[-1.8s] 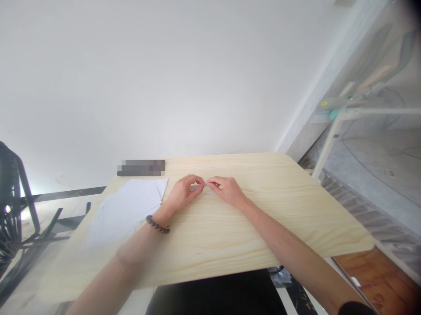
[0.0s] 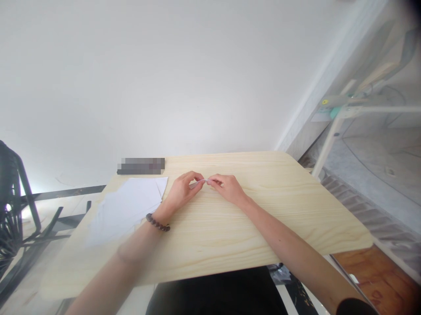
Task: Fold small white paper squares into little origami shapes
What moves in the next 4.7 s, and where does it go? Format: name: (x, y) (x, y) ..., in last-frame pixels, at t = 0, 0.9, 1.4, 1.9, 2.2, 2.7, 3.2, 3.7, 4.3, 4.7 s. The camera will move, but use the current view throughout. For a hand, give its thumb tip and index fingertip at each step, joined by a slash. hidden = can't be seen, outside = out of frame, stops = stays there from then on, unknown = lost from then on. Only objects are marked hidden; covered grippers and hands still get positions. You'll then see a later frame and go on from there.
right hand: (210, 183)/(207, 183) (212, 180)/(208, 182) (213, 178)/(211, 178) (213, 178)/(210, 175) (214, 177)/(211, 176) (214, 176)/(211, 176) (213, 177)/(211, 176) (213, 177)/(211, 176) (214, 179)/(211, 175) (211, 181)/(209, 180)

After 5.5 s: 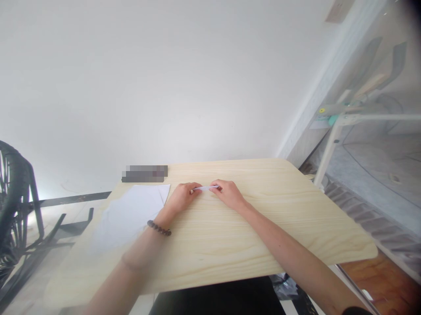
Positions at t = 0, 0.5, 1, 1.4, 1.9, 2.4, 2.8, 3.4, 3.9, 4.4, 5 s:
left hand: (200, 190)/(202, 190) (199, 189)/(202, 188) (199, 190)/(200, 188) (199, 190)/(202, 187) (200, 193)/(203, 192) (204, 192)/(204, 190) (206, 196)/(206, 192) (206, 196)/(206, 193) (204, 195)/(204, 191) (198, 192)/(201, 192) (197, 189)/(199, 188)

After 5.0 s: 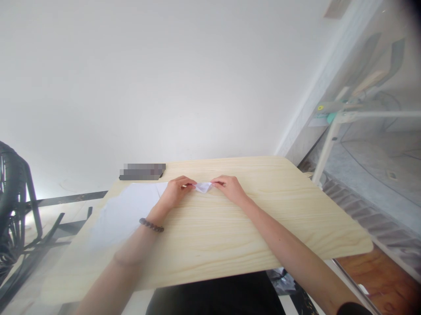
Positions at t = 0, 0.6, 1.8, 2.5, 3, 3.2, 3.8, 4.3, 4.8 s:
folded white origami paper: (203, 187) (203, 187) (204, 184) (226, 167) (265, 165) (263, 165) (259, 165) stops
left hand: (194, 187)/(197, 186) (195, 189)/(195, 185) (196, 186)/(194, 184) (197, 186)/(198, 189) (200, 189)/(202, 189) (200, 189)/(202, 190) (200, 191)/(203, 191) (187, 193)/(191, 190) (155, 197)/(154, 184)
right hand: (214, 184)/(210, 184) (213, 185)/(210, 181) (215, 181)/(212, 182) (237, 166)/(235, 167) (274, 164)/(272, 164) (274, 165)/(272, 164) (259, 163)/(257, 161) (212, 187)/(208, 187) (212, 188)/(207, 187)

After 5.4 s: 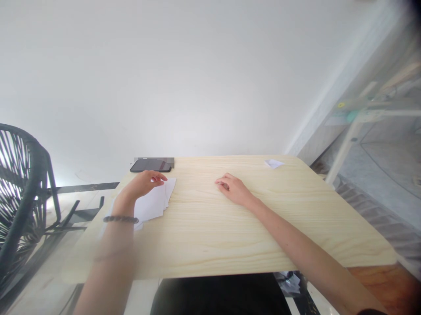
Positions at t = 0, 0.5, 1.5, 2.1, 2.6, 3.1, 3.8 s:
flat white paper square: (149, 202) (149, 203) (150, 202) (152, 200) (176, 194) (213, 190) (212, 185)
left hand: (164, 182)/(165, 182) (162, 192)/(162, 187) (163, 191)/(162, 185) (164, 179)/(163, 180) (176, 164)/(174, 164) (200, 176)/(194, 165) (202, 178)/(201, 180)
right hand: (221, 187)/(216, 185) (221, 187)/(216, 185) (221, 187)/(216, 185) (221, 187)/(216, 185) (218, 187)/(215, 187) (219, 187)/(222, 191) (223, 182)/(218, 183)

